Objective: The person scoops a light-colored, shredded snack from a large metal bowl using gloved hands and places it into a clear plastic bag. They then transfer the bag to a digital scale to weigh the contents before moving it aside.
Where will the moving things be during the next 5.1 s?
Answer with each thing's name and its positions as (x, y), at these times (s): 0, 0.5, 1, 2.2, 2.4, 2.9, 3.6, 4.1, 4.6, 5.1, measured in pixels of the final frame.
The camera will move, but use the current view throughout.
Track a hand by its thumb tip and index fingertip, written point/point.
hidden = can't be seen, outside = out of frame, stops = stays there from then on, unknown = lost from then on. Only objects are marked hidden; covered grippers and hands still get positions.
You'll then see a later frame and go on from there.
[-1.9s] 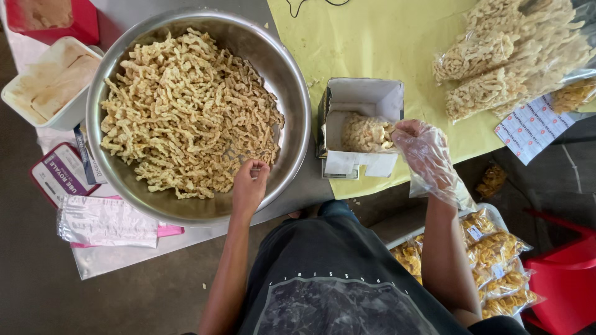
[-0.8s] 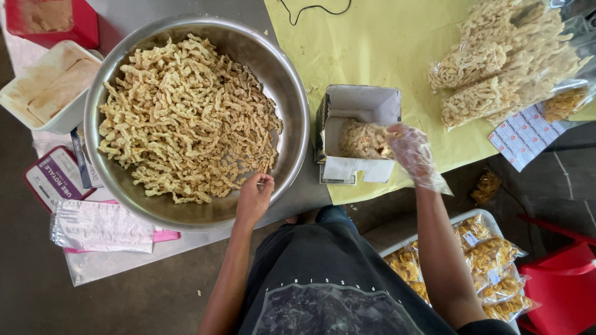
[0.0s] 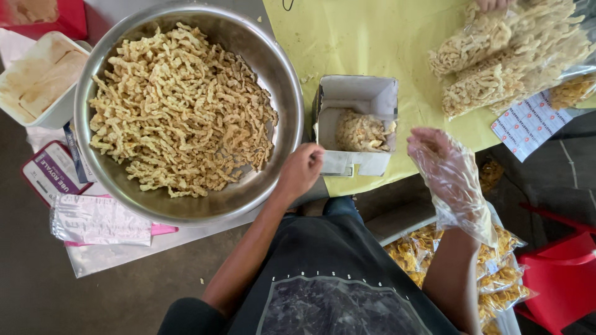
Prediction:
clear plastic snack bag: (364, 132) (366, 139) (366, 150) (486, 57) (453, 58) stops
clear plastic snack bag: hidden hidden hidden hidden hidden hidden (137, 197) (145, 207) (143, 214) (138, 211)
left hand: (321, 160)/(321, 153) (369, 140)/(373, 134) (378, 141)/(383, 128) (494, 54)/(495, 31) (363, 81)/(351, 67) (182, 221)/(175, 224) (183, 207)/(179, 205) (171, 209)/(168, 205) (164, 202)/(166, 209) (140, 198)/(150, 204)
right hand: (408, 145)/(415, 130) (445, 157)/(447, 148) (466, 156)/(463, 147) (489, 167)/(484, 162) (458, 140)/(455, 131) (311, 183)/(309, 170) (266, 197)/(276, 187) (272, 190)/(273, 185) (235, 168)/(239, 148) (183, 131)/(176, 102)

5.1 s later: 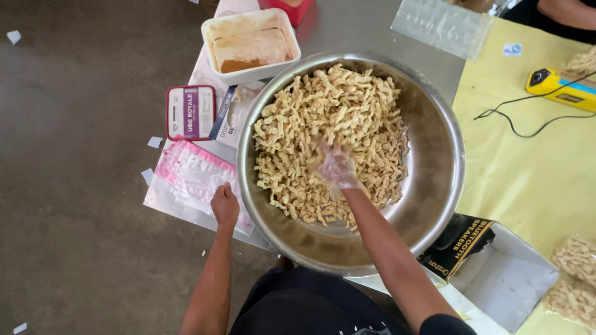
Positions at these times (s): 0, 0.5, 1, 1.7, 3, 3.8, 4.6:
clear plastic snack bag: (212, 186) (210, 184) (203, 175) (217, 185) (278, 166) (327, 181) (286, 189)
left hand: (228, 182)/(229, 191) (210, 168)/(209, 188) (189, 156)/(193, 178) (194, 151)/(207, 172) (296, 179)/(314, 166) (314, 197)/(318, 160) (276, 207)/(271, 170)
right hand: (310, 159)/(323, 132) (398, 187)/(393, 186) (331, 166)/(312, 164) (361, 215)/(349, 210) (401, 178)/(378, 153) (340, 215)/(341, 169) (347, 151)/(332, 142)

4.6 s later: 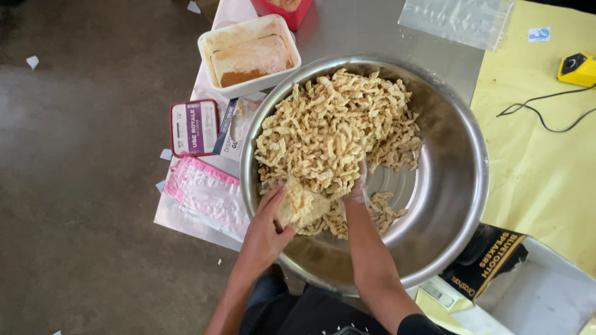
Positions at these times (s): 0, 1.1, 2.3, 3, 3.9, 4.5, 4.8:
clear plastic snack bag: (301, 205) (321, 195) (332, 203) (343, 196) (360, 210) outside (565, 288)
left hand: (292, 227)/(284, 186) (319, 219)/(307, 176) (332, 230)/(318, 177) (340, 231)/(323, 187) (352, 245)/(352, 201) outside (576, 312)/outside
right hand: (361, 155)/(344, 146) (389, 191)/(387, 174) (410, 145)/(384, 136) (368, 200)/(359, 184) (385, 245)/(393, 215) outside outside

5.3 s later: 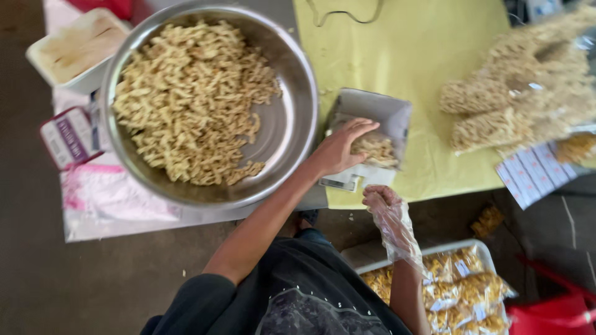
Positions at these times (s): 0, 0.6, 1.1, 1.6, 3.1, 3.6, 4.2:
left hand: (362, 160)/(373, 126) (176, 207)/(168, 204) (174, 194)/(167, 187) (137, 177)/(131, 175) (101, 181)/(106, 184) (111, 186)/(116, 186) (107, 184)/(111, 187)
right hand: (368, 195)/(366, 191) (240, 193)/(245, 190) (234, 191)/(238, 189) (266, 147)/(269, 152) (422, 168)/(423, 169) (416, 159)/(414, 158) (429, 151)/(427, 150)

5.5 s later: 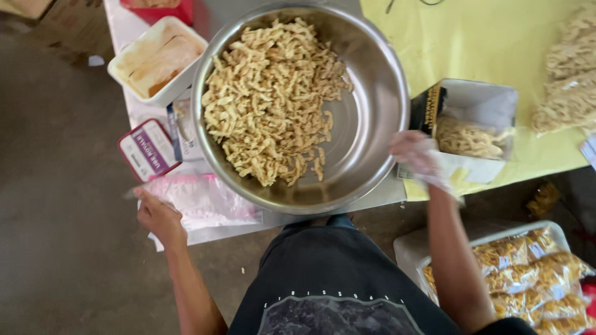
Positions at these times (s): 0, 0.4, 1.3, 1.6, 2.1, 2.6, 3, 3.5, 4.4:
clear plastic snack bag: (191, 197) (180, 220) (233, 152) (253, 167) (244, 161) (235, 157) (263, 141) (293, 127) (283, 159)
left hand: (138, 190)/(159, 208) (129, 215)/(143, 215) (247, 154)/(245, 150) (247, 166)/(253, 153) (232, 165)/(233, 146) (225, 178)/(228, 166) (283, 150)/(283, 138) (310, 145)/(301, 114) (273, 170)/(256, 145)
right hand: (414, 152)/(399, 140) (315, 164)/(321, 151) (516, 144)/(520, 141) (503, 119)/(488, 110) (308, 155)/(298, 164) (290, 116)/(293, 131) (366, 95)/(339, 78) (337, 99)/(337, 82) (315, 93)/(313, 103)

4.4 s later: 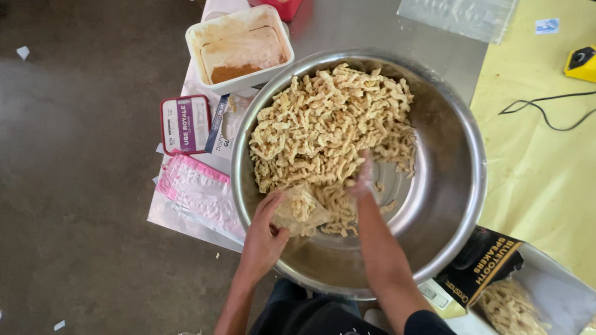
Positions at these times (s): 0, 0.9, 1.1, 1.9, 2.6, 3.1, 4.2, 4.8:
clear plastic snack bag: (300, 209) (329, 209) (327, 205) (293, 233) (321, 214) (331, 211) (326, 216) (348, 230)
left hand: (284, 228)/(281, 192) (332, 227)/(309, 186) (322, 231)/(305, 185) (287, 265)/(272, 212) (325, 232)/(307, 189) (326, 235)/(311, 197) (317, 237)/(306, 194) (335, 236)/(336, 200)
right hand: (365, 152)/(357, 158) (387, 182)/(370, 159) (329, 222)/(330, 181) (342, 158)/(320, 160) (395, 165)/(366, 154) (349, 231)/(339, 194) (370, 177)/(371, 167) (393, 254)/(393, 251)

